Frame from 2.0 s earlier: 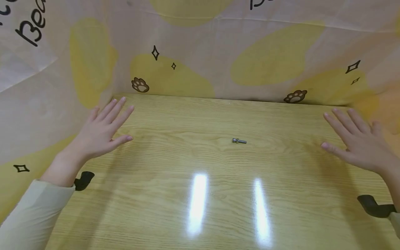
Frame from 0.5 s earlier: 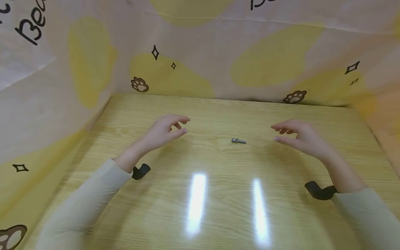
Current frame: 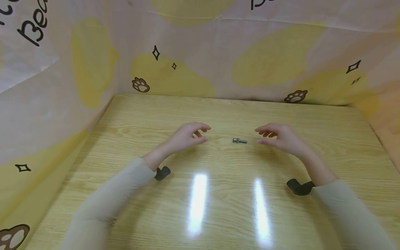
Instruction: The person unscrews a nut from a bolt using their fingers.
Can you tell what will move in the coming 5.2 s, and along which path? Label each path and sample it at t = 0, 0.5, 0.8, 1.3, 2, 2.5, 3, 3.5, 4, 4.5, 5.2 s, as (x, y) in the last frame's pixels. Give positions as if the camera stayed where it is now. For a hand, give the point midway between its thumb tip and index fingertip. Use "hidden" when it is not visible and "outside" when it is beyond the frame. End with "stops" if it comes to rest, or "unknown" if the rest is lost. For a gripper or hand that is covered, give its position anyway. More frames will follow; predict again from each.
silver metal bolt: (240, 141) (240, 141) (240, 141) (240, 141) (237, 141) (241, 136) (239, 135) (237, 136) (238, 135) (238, 134) (232, 135)
left hand: (206, 134) (222, 139) (228, 139) (233, 139) (234, 141) (236, 137) (235, 135) (233, 135) (232, 135) stops
right hand: (255, 136) (242, 138) (239, 139) (236, 141) (235, 142) (236, 138) (236, 131) (235, 132) stops

